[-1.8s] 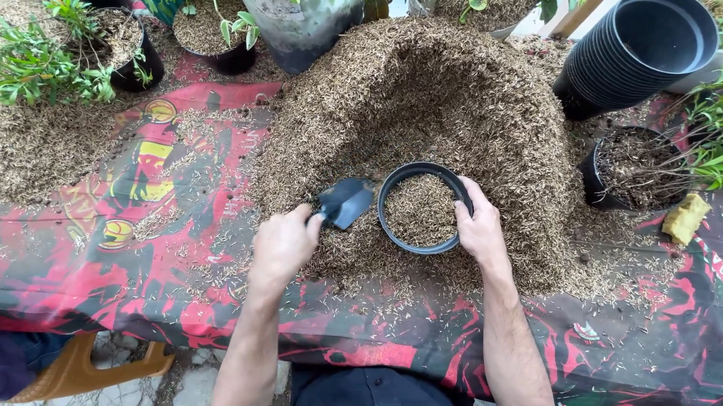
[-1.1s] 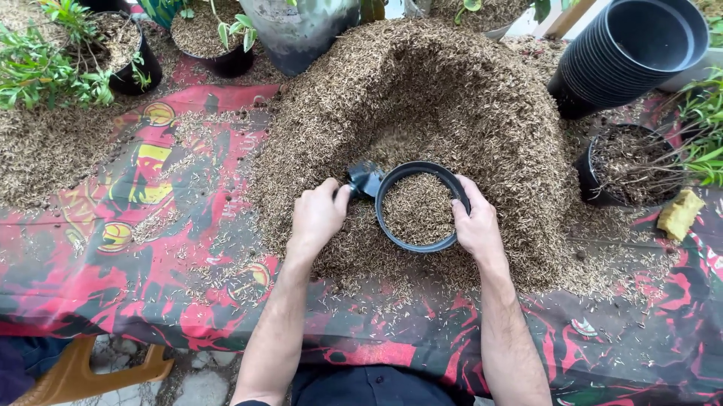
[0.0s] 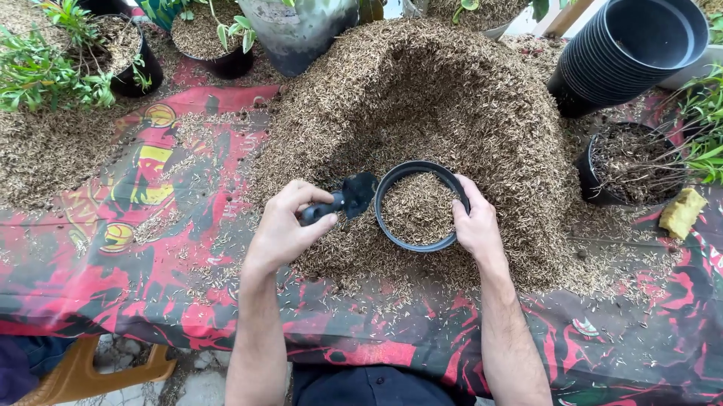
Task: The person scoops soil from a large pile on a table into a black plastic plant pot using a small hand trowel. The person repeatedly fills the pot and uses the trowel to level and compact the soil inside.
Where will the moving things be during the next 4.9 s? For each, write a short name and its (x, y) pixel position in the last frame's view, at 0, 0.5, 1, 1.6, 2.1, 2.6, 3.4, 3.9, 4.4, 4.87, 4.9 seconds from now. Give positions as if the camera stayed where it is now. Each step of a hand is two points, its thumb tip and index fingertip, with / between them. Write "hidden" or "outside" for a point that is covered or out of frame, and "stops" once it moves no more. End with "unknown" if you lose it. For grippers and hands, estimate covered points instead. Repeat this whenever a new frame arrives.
small dark hand trowel: (345, 200) (338, 202) (351, 201) (347, 193) (351, 190) (355, 190) (327, 203) (361, 183) stops
left hand: (331, 219)/(333, 199) (337, 193)/(339, 209) (347, 200)/(348, 222) (339, 192)/(342, 199) (332, 197)/(338, 196) (333, 201)/(338, 193) (298, 217)/(306, 211) (346, 190)/(355, 191) (334, 198)/(342, 193) (330, 213)/(337, 199) (332, 215)/(340, 201)

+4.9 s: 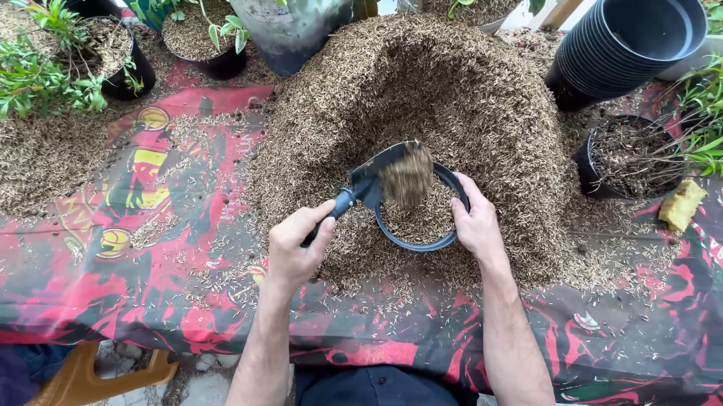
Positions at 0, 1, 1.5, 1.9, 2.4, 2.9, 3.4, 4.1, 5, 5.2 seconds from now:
small dark hand trowel: (360, 188) (358, 180) (353, 170) (363, 179) (352, 192) (355, 183) (357, 173) (348, 178) (359, 179) (361, 175)
left hand: (330, 217)/(337, 203) (341, 186)/(349, 189) (318, 194)/(326, 185) (321, 213)/(329, 201) (324, 198)/(333, 204) (337, 188)/(345, 189) (326, 190)/(335, 188) (309, 206)/(317, 203) (337, 188)/(346, 191) (332, 191)/(342, 192)

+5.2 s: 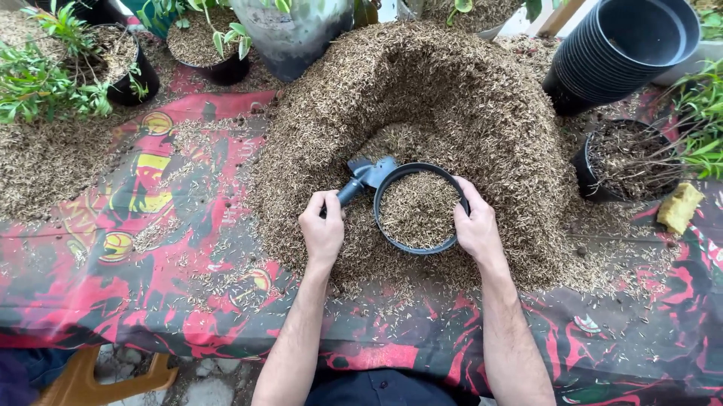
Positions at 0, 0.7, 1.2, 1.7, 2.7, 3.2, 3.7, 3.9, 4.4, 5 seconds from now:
small dark hand trowel: (361, 178) (360, 186) (398, 203) (419, 225) (430, 200) (424, 197) (430, 198) (450, 192) (441, 202) (430, 194)
left hand: (332, 194)/(342, 195) (326, 217)/(326, 218) (376, 232)/(369, 236) (413, 305)/(393, 258) (410, 246)/(399, 215) (413, 250)/(400, 231) (406, 254)/(398, 233) (408, 256)/(396, 243) (414, 254)/(402, 242) (409, 255)/(392, 249)
right hand: (459, 212)/(447, 181) (472, 198)/(468, 188) (422, 221)/(433, 199) (401, 241)/(399, 235) (454, 185)/(448, 213) (436, 188)/(445, 221) (453, 184)/(461, 218) (493, 181)/(493, 210) (476, 192)/(476, 221) (455, 183)/(463, 216)

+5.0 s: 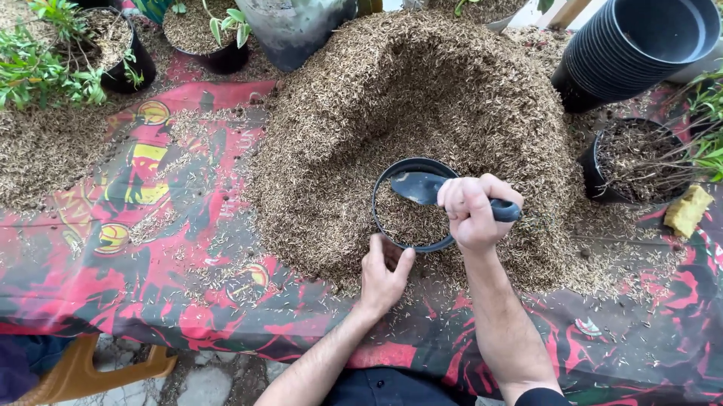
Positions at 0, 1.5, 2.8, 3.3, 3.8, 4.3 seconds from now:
small dark hand trowel: (435, 191) (435, 189) (444, 189) (428, 187) (435, 190) (451, 183)
left hand: (411, 251)/(393, 245) (383, 216)/(382, 189) (381, 197)/(389, 162) (393, 222)/(378, 187) (377, 213)/(378, 174) (379, 209)/(380, 178)
right hand: (461, 180)/(468, 214) (465, 180)/(475, 213) (474, 186)/(481, 218) (451, 178)/(461, 213) (465, 191)/(471, 223) (496, 175)/(497, 205)

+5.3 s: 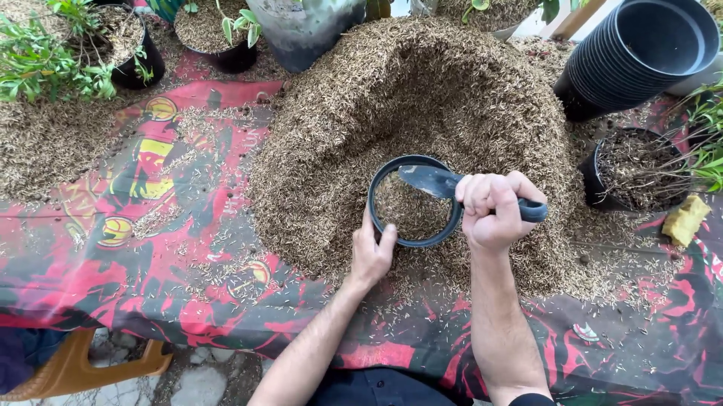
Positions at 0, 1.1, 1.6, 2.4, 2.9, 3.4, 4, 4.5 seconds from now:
small dark hand trowel: (448, 186) (452, 187) (440, 191) (439, 190) (441, 195) (437, 188) (463, 189) (444, 192)
left hand: (397, 228)/(382, 198) (378, 205)/(379, 180) (385, 208)/(375, 186) (373, 184)/(377, 172) (376, 210)/(370, 186) (372, 189)/(377, 171) (376, 199)/(383, 187) (383, 195)/(378, 175)
right hand: (489, 179)/(494, 208) (492, 182)/(494, 210) (473, 186)/(475, 217) (466, 180)/(470, 211) (471, 194)/(473, 223) (464, 181)/(467, 211) (506, 179)/(504, 207) (473, 188)/(477, 217)

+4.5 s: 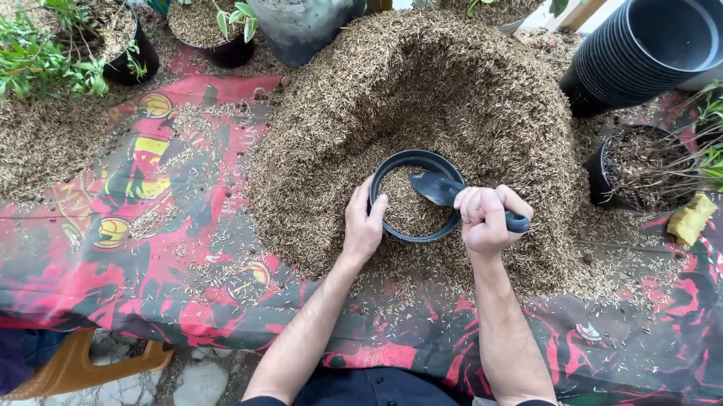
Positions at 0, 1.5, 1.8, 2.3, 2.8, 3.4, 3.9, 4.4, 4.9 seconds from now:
small dark hand trowel: (450, 194) (460, 189) (449, 187) (465, 186) (438, 180) (477, 178) (454, 180) (459, 171) (429, 170)
left hand: (386, 196)/(380, 175) (383, 194)/(396, 170) (384, 186)/(397, 163) (377, 197)/(381, 174) (379, 188)/(386, 167) stops
right hand: (480, 191)/(484, 220) (499, 176)/(500, 207) (478, 171)/(484, 202) (513, 168)/(509, 198) (486, 135)/(463, 175) (562, 134)/(537, 159) (505, 135)/(485, 167) (519, 123)/(503, 165) (471, 118)/(461, 155)

